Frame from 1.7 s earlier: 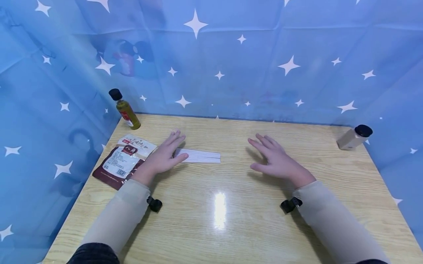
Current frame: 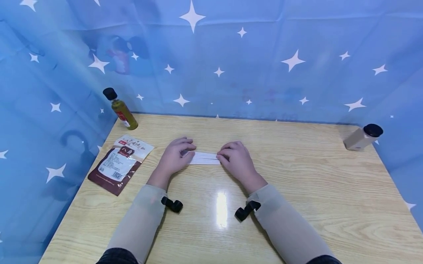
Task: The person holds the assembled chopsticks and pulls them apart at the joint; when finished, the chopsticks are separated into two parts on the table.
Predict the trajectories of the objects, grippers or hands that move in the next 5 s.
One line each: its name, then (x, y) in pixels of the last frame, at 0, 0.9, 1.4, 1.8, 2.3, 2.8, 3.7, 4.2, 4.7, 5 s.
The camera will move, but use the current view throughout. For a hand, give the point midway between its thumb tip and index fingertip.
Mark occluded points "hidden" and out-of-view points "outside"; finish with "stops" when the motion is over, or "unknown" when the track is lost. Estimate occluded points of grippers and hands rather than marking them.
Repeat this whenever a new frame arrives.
white chopstick half: (198, 153) (195, 151) (199, 150) (201, 150) (206, 151) (213, 153) (244, 154) (258, 151) stops
white chopstick half: (211, 154) (211, 152) (214, 150) (215, 149) (220, 150) (227, 152) (255, 154) (268, 153) (265, 153) (265, 152)
left hand: (199, 150) (199, 151) (200, 149) (203, 148) (207, 149) (213, 151) (240, 153) (252, 153) stops
right hand: (222, 156) (225, 153) (225, 150) (225, 149) (229, 151) (237, 152) (266, 156) (278, 155) (272, 155) (273, 154)

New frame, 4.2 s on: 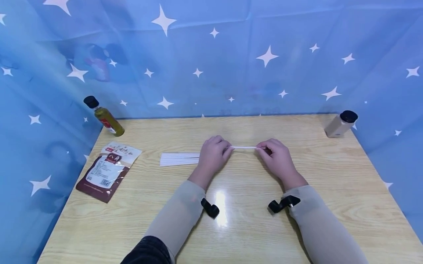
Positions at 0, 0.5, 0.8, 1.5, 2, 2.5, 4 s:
white chopstick half: (252, 147) (249, 148) (249, 147) (252, 148) (256, 145) (258, 144) (261, 143)
right hand: (262, 148) (256, 149) (257, 148) (260, 148) (266, 145) (268, 145) (273, 144)

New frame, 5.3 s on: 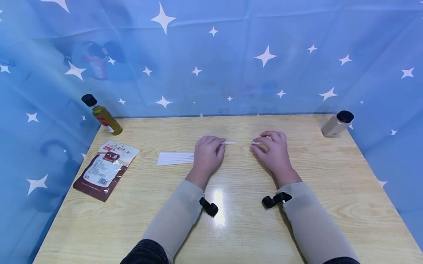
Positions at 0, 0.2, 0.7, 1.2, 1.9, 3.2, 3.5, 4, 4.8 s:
white chopstick half: hidden hidden hidden (174, 154) (174, 154) (176, 153) (176, 151) (178, 151) (184, 152)
left hand: (230, 142) (229, 144) (220, 147) (196, 147) (181, 148) (180, 150) (181, 149) (182, 151) (189, 150)
right hand: (259, 144) (249, 147) (232, 152) (221, 152) (205, 151) (204, 154) (206, 151) (203, 152) (211, 151)

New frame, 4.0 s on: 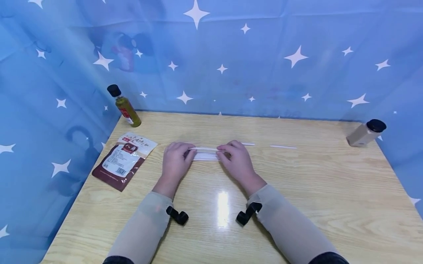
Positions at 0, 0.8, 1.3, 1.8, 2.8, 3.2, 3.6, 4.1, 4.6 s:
white chopstick half: (199, 148) (205, 149) (212, 148) (224, 149) (252, 150) (255, 151) (251, 150) stops
white chopstick half: (213, 150) (220, 150) (227, 149) (239, 150) (268, 152) (279, 153) stops
left hand: (200, 148) (207, 148) (216, 148) (228, 148) (254, 150) (258, 151) (254, 149) stops
right hand: (222, 151) (230, 151) (238, 150) (251, 151) (279, 154) (290, 154) stops

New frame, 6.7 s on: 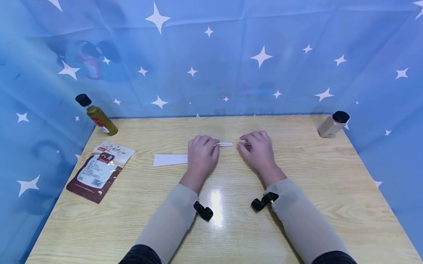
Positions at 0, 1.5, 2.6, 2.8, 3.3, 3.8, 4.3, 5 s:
white chopstick half: (169, 155) (169, 155) (172, 156) (172, 156) (171, 154) (170, 152) (174, 152) (180, 151)
white chopstick half: hidden (189, 155) (189, 155) (189, 154) (189, 154) (190, 151) (193, 150) (198, 151)
left hand: (224, 143) (179, 147) (181, 153) (181, 153) (185, 152) (181, 149) (185, 150) (189, 148)
right hand: (244, 141) (198, 151) (197, 156) (198, 156) (200, 153) (198, 151) (201, 151) (206, 151)

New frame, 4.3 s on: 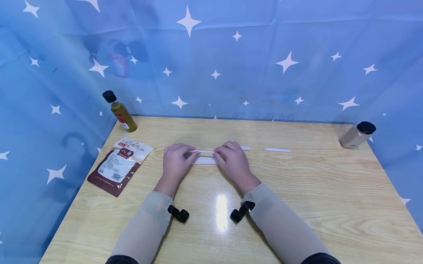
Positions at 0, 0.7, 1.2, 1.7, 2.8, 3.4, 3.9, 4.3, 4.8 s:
white chopstick half: (198, 151) (203, 151) (212, 152) (225, 152) (244, 154) (255, 154) (255, 154) (254, 154) (248, 149)
white chopstick half: (211, 152) (216, 152) (224, 153) (238, 152) (259, 156) (270, 156) (269, 155) (268, 155) (271, 152)
left hand: (202, 151) (206, 150) (214, 150) (227, 151) (246, 153) (257, 154) (255, 153) (256, 153) (251, 150)
right hand: (219, 153) (224, 153) (233, 154) (246, 153) (268, 158) (279, 158) (278, 156) (278, 156) (284, 153)

